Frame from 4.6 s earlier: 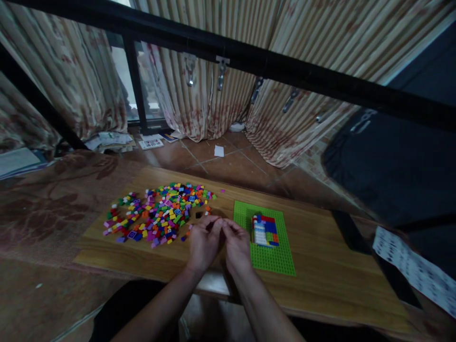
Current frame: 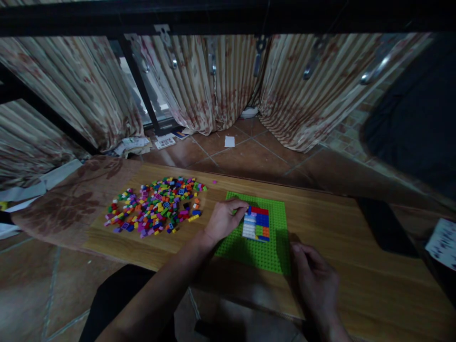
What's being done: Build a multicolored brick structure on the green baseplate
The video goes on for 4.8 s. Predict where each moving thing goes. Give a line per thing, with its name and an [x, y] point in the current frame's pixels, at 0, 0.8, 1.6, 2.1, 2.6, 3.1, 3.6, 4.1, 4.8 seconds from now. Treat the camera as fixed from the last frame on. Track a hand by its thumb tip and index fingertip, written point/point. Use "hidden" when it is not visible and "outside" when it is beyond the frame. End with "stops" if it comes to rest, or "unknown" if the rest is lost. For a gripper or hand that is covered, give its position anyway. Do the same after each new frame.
small orange brick: [196, 206] [196, 206] [196, 206] [196, 206] [196, 204] [218, 217] [248, 235] [249, 232] [242, 214]
left hand: [246, 209]/[250, 211] [247, 208]/[250, 209] [243, 204]/[247, 204] [226, 247]/[230, 252] [221, 259]/[223, 262] [216, 258]/[222, 262] [225, 240]/[233, 229] [242, 242]/[252, 236] [241, 218]/[243, 215]
right hand: [296, 248]/[291, 247] [293, 248]/[290, 248] [292, 248]/[289, 247] [295, 243]/[295, 243] [198, 200]/[199, 202] [198, 206]/[199, 208] [249, 239]/[251, 233] [250, 237]/[249, 237] [275, 237]/[273, 234]

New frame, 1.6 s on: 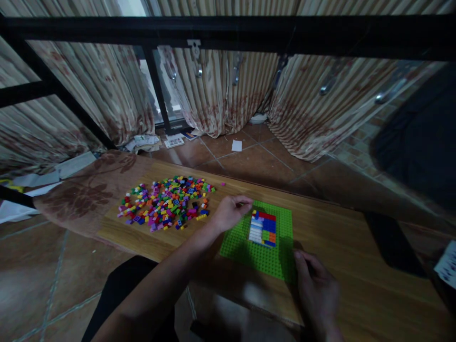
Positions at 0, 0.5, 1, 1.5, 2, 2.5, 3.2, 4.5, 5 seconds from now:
small orange brick: [204, 205] [204, 205] [205, 203] [225, 217] [254, 237] [255, 235] [249, 217] [254, 215] [254, 214]
left hand: [250, 208]/[254, 208] [232, 247]/[236, 253] [226, 258]/[228, 262] [221, 257]/[226, 262] [232, 240]/[240, 231] [249, 244]/[258, 238] [248, 221]/[250, 218] [251, 215]/[256, 215] [253, 213]/[256, 215]
right hand: [297, 255]/[293, 254] [301, 249]/[301, 250] [206, 200]/[207, 202] [207, 206]/[207, 207] [255, 241]/[257, 236] [257, 239]/[255, 239] [282, 242]/[279, 239] [289, 243]/[288, 241] [288, 245]/[286, 242]

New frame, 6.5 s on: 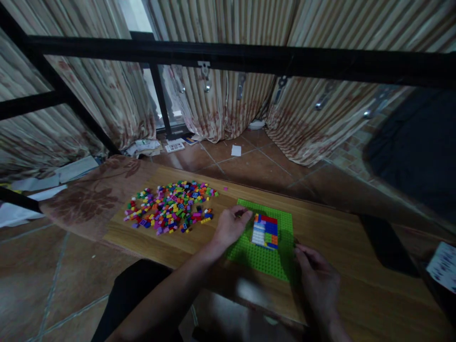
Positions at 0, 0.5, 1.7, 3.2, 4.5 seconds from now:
long yellow brick: [206, 220] [206, 220] [263, 225] stops
left hand: [250, 213]/[251, 216] [192, 203]/[199, 212] [234, 232]/[238, 233] [254, 225]/[256, 224] [254, 217]/[255, 221]
right hand: [297, 250]/[296, 248] [224, 268]/[220, 265] [266, 230]/[263, 227] [273, 230]/[268, 228] [269, 221]/[268, 224]

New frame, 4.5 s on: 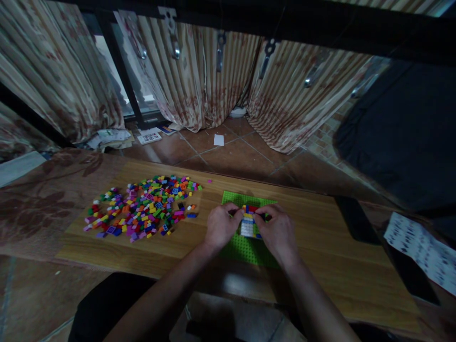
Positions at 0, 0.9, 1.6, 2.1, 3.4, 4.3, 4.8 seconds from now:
long blue brick: [192, 216] [192, 216] [190, 220] [229, 242] [248, 243] [237, 225] [246, 220]
left hand: [241, 210]/[242, 214] [183, 199]/[188, 205] [156, 191]/[164, 198] [212, 222]/[217, 226] [246, 247]/[253, 241] [235, 229]/[238, 226] [242, 222]/[245, 221]
right hand: [257, 213]/[255, 215] [201, 261]/[192, 260] [192, 221]/[189, 221] [233, 246]/[228, 241] [257, 249]/[251, 246] [275, 254]/[270, 249] [280, 247]/[276, 244]

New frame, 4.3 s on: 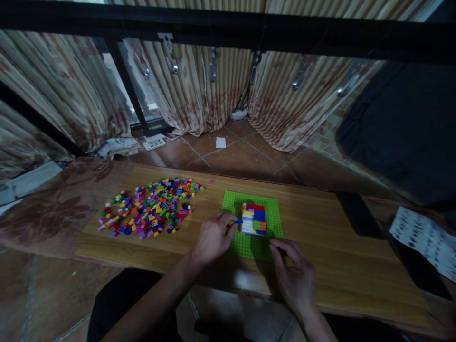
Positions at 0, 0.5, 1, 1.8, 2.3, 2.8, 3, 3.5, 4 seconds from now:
long blue brick: [237, 222] [246, 217] [215, 224] [195, 223] [183, 222] stops
left hand: [235, 226]/[238, 223] [242, 219]/[246, 218] [212, 226]/[215, 228] [178, 227]/[182, 219] [236, 241]/[242, 233] [256, 245]/[262, 243] [255, 244]/[259, 244] [255, 234]/[256, 233] [256, 234]/[257, 234]
right hand: [274, 248]/[270, 244] [279, 242]/[276, 239] [254, 248]/[250, 244] [198, 223]/[193, 224] [266, 240]/[262, 232] [263, 244]/[260, 229] [263, 246]/[261, 228] [279, 238]/[278, 230] [272, 237]/[268, 230]

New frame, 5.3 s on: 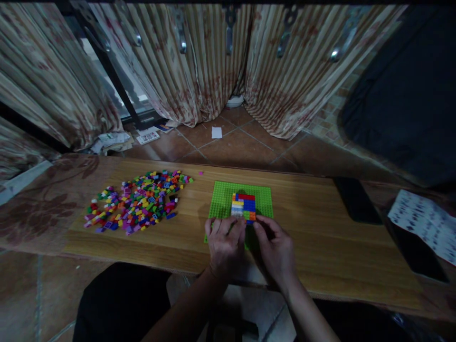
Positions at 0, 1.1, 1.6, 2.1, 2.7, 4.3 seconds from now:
small red brick: hidden [244, 219] hidden hidden hidden [216, 211]
left hand: [244, 225]/[245, 222] [243, 224]/[244, 221] [242, 225]/[244, 226] [238, 226]/[241, 220] [235, 221]/[235, 208] [211, 221]/[219, 202]
right hand: [257, 224]/[254, 218] [247, 218]/[250, 214] [248, 217]/[250, 215] [255, 213]/[252, 216] [255, 213]/[254, 212] [264, 230]/[269, 216]

